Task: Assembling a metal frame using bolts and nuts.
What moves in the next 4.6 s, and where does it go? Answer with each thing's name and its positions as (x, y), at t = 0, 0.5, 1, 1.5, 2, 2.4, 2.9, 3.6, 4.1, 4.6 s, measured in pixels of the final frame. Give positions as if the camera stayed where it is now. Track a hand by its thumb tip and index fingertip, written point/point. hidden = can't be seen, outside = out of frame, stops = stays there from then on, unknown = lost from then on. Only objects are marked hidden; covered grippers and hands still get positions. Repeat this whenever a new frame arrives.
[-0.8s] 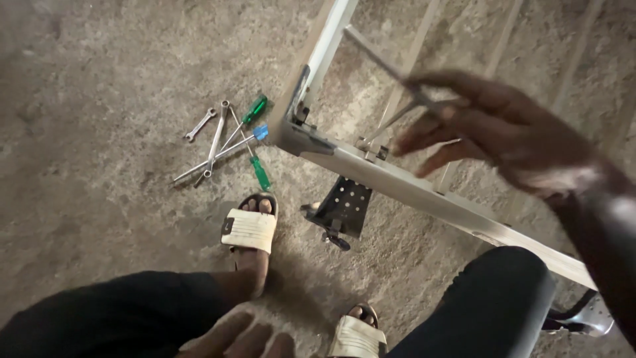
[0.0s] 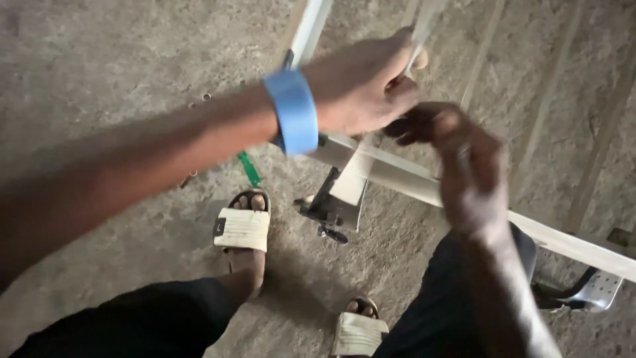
metal T-handle socket wrench: (405, 80) (411, 108) (413, 90) (396, 85) (390, 82) (407, 112) (401, 89) (398, 88) (381, 79) (412, 121)
left hand: (408, 87)/(413, 64) (410, 144)/(442, 143) (439, 74)/outside (399, 65)/(414, 80) (425, 64)/outside (392, 167)/(388, 172) (425, 74)/(445, 3) (443, 82)/(442, 80) (389, 56)/(409, 35) (425, 131)/(404, 139)
right hand: (449, 118)/(417, 112) (503, 139)/(435, 84) (448, 133)/(408, 89) (521, 100)/(454, 86) (510, 98)/(440, 93) (511, 104)/(449, 90) (507, 100)/(440, 97) (490, 101)/(431, 100) (492, 102)/(431, 97) (483, 98)/(436, 95)

